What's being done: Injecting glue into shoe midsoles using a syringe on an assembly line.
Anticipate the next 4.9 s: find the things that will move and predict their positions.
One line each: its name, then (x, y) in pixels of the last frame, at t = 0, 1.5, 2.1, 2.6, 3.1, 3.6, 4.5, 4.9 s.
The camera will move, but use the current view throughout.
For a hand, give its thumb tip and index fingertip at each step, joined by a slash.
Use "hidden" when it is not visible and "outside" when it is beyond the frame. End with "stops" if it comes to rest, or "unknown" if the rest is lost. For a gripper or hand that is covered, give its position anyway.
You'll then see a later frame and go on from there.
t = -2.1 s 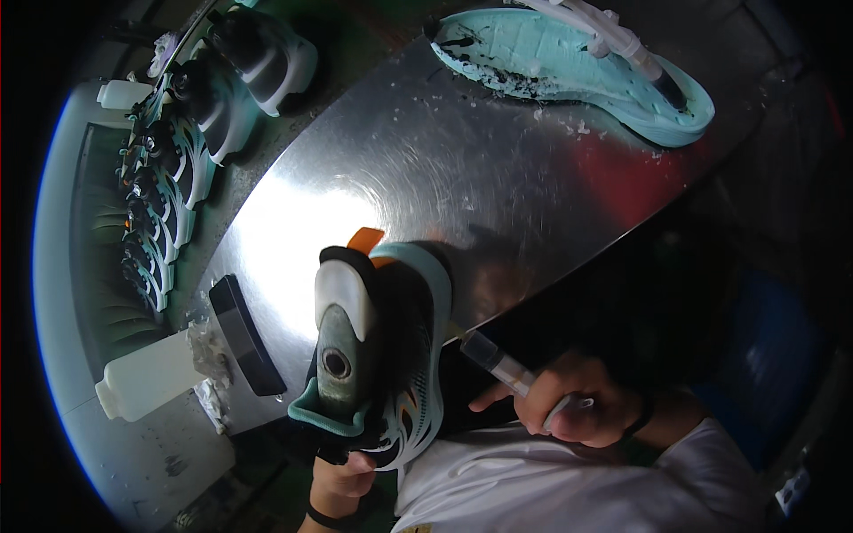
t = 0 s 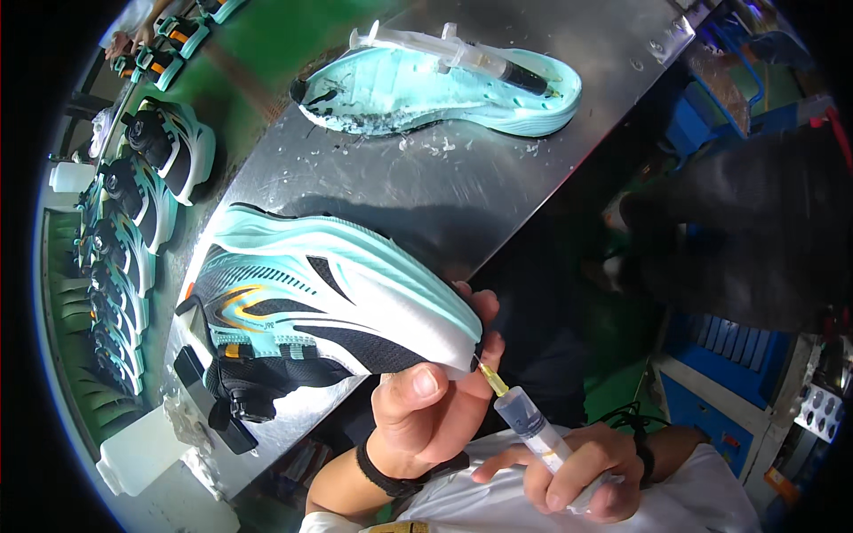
clear glue syringe with yellow needle: (537, 433) (504, 415) (503, 412) (447, 169) (439, 179) (439, 180) (427, 186) (425, 178)
black, white and teal sneaker: (327, 306) (328, 267) (303, 252) (198, 97) stops
black, white and teal sneaker: hidden outside outside outside outside outside (303, 223) (301, 238)
left hand: (430, 385)/(437, 280) (429, 319)/(461, 262) (403, 291)/(440, 254) (223, 116)/(230, 119) outside (273, 0)/outside (232, 154)/(235, 165) (245, 136)/(243, 154)
right hand: (597, 505)/(551, 507) (487, 486)/(492, 467) (498, 488)/(495, 471) (440, 254)/(446, 238) (410, 256)/(420, 234) (409, 241)/(419, 223) (438, 190)/(430, 209) (430, 171)/(419, 185)

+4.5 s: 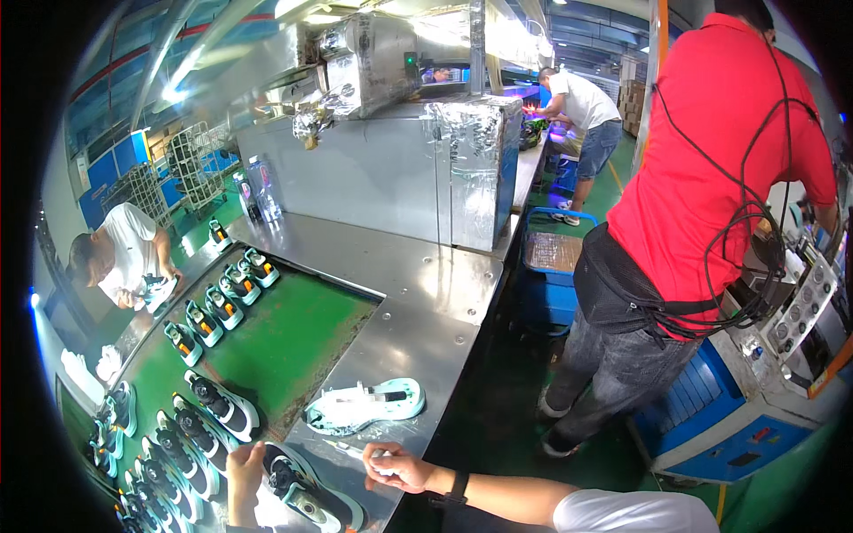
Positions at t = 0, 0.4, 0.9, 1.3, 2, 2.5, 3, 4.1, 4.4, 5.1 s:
clear glue syringe with yellow needle: (369, 458) (368, 455) (333, 476) (343, 489) (350, 485) (340, 488) (353, 472) (347, 503) (353, 500) (357, 501)
black, white and teal sneaker: (309, 490) (313, 495) (328, 530) hidden hidden hidden outside (312, 510) (314, 510) (296, 493)
left hand: (256, 448)/(257, 454) (271, 441)/(269, 450) (314, 510)/(274, 495) (334, 514)/(294, 497) (367, 515)/(323, 489) (384, 507)/(340, 476) outside/(329, 532) (324, 518)/(301, 472) (329, 519)/(303, 473) (281, 499)/(266, 456)
right hand: (374, 459)/(375, 468) (368, 452)/(366, 459) (347, 461)/(337, 477) (352, 470)/(343, 489) (347, 466)/(343, 483) (335, 469)/(334, 487) (362, 467)/(358, 473) (390, 508)/(381, 532) (395, 508)/(386, 527) (386, 494)/(391, 522)

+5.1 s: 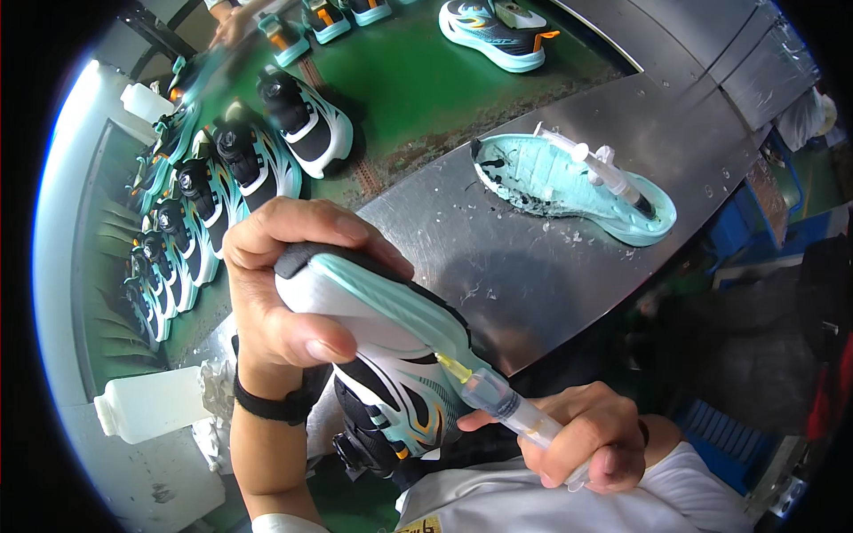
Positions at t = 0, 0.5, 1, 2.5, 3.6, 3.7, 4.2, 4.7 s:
clear glue syringe with yellow needle: (513, 410) (506, 398) (513, 411) (517, 425) (546, 441) (548, 441) (581, 460) (612, 461)
black, white and teal sneaker: (386, 353) (384, 342) (393, 331) (368, 413) (409, 365) (411, 364) (442, 356) (498, 336)
left hand: (344, 397)/(351, 234) (318, 341)/(344, 211) (293, 235)/(330, 178) (299, 461)/(305, 432) (448, 472)/(456, 422) (450, 473)/(459, 421) (481, 466)/(492, 407) (549, 426)/(545, 353)
right hand: (611, 456)/(554, 482) (573, 452)/(548, 463) (574, 441)/(542, 462) (552, 465)/(548, 464) (600, 473)/(575, 488) (605, 473)/(575, 489) (633, 491)/(603, 509) (658, 493)/(623, 508)

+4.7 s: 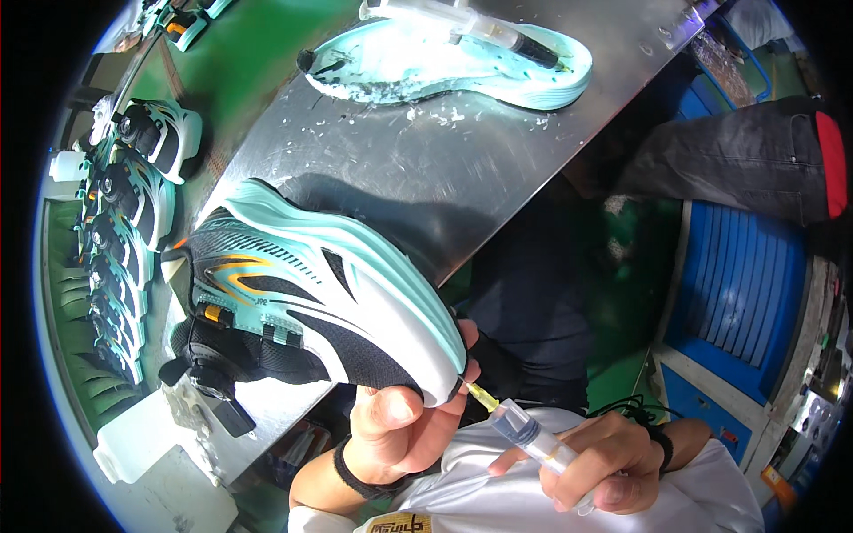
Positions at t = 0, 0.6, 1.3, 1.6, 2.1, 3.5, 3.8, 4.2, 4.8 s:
clear glue syringe with yellow needle: (536, 441) (535, 418) (506, 406) (499, 386) (460, 174) (517, 159) (470, 190) (317, 464) (391, 380)
black, white and teal sneaker: (320, 296) (334, 270) (332, 242) (300, 203) (207, 64) (200, 83) stops
black, white and teal sneaker: outside outside outside outside outside (313, 208) (262, 262) (172, 372) (154, 325)
left hand: (407, 408)/(422, 299) (436, 342)/(453, 240) (402, 289)/(459, 230) (360, 239)/(407, 208) (216, 60)/(228, 58) (244, 108)/(250, 146) (214, 105)/(216, 114) (264, 460)/(148, 245) (216, 452)/(150, 202)
right hand: (606, 491)/(559, 506) (558, 531)/(536, 489) (513, 485)/(491, 463) (501, 470)/(492, 457) (424, 253)/(419, 172) (489, 197)/(500, 190) (571, 498)/(502, 325) unknown

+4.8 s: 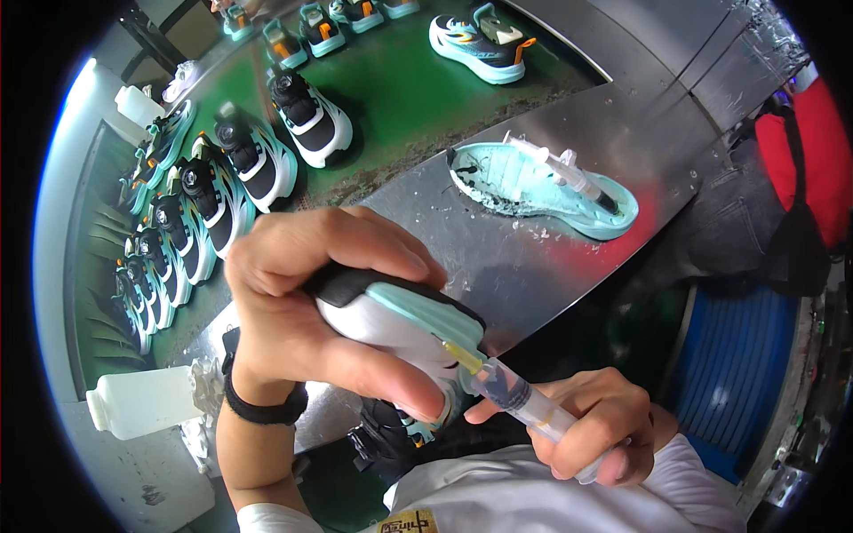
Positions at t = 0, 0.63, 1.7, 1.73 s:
clear glue syringe with yellow needle: (526, 404) (485, 375) (512, 382) (507, 382)
black, white and teal sneaker: (407, 360) (370, 329) (348, 367) (343, 372)
left hand: (423, 444)/(407, 275) (305, 283)/(329, 205) (251, 293)/(279, 298) (250, 297)/(278, 303)
right hand: (612, 471)/(565, 477) (550, 416)/(521, 436) (561, 408)/(550, 424) (555, 411)/(544, 425)

